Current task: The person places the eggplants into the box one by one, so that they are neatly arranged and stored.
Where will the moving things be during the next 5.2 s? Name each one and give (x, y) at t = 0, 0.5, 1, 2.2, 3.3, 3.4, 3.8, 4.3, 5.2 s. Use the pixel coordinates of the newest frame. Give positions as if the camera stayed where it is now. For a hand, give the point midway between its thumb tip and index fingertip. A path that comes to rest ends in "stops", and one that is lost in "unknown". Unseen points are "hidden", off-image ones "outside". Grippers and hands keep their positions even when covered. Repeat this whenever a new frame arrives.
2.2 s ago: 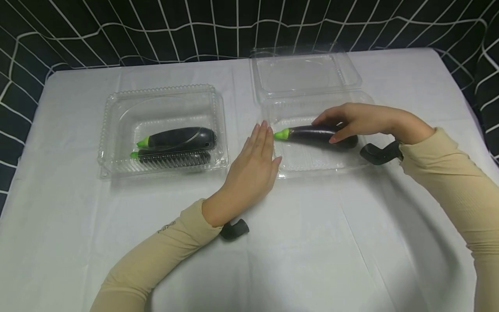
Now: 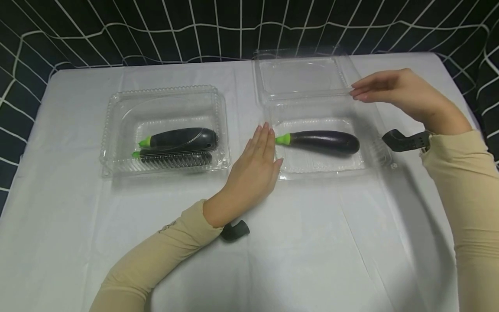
clear plastic clamshell box with hinged lid: (316, 116) (316, 116) (316, 116) (316, 115) (318, 109) (318, 109) (320, 103) (322, 100) (325, 99)
right hand: (356, 100) (365, 87) (368, 80) (362, 91) (366, 87) (366, 87) (368, 85) (372, 85) (378, 88)

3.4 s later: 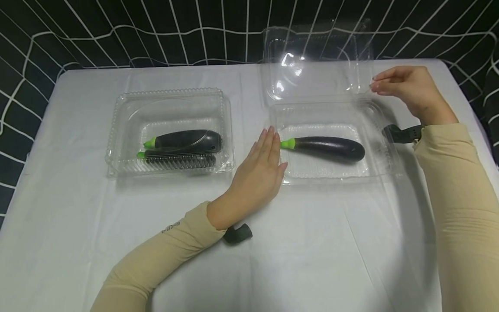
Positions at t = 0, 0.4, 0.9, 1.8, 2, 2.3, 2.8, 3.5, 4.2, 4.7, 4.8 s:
clear plastic clamshell box with hinged lid: (323, 113) (325, 107) (328, 104) (331, 103) (333, 105) (333, 108) (335, 115) (334, 110) (335, 112) (334, 118) (335, 118)
right hand: (372, 92) (374, 90) (378, 90) (383, 93) (384, 96) (385, 98) stops

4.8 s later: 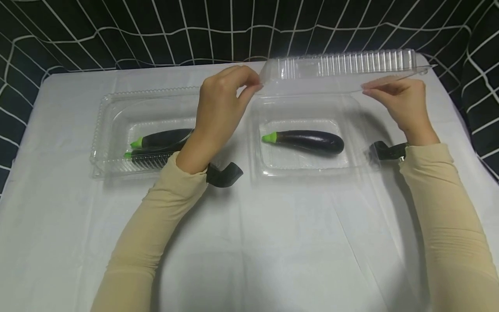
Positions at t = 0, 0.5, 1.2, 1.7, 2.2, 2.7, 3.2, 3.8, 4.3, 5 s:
clear plastic clamshell box with hinged lid: (317, 113) (317, 123) (318, 126) (317, 127) (316, 127) (316, 129) (316, 129) (316, 129) (314, 129) hidden
left hand: (269, 92) (270, 114) (269, 131) (269, 140) (271, 147) (270, 154) (265, 173) (274, 176) (276, 175) unknown
right hand: (365, 95) (384, 101) (391, 116) (391, 123) (385, 131) (378, 141) stops

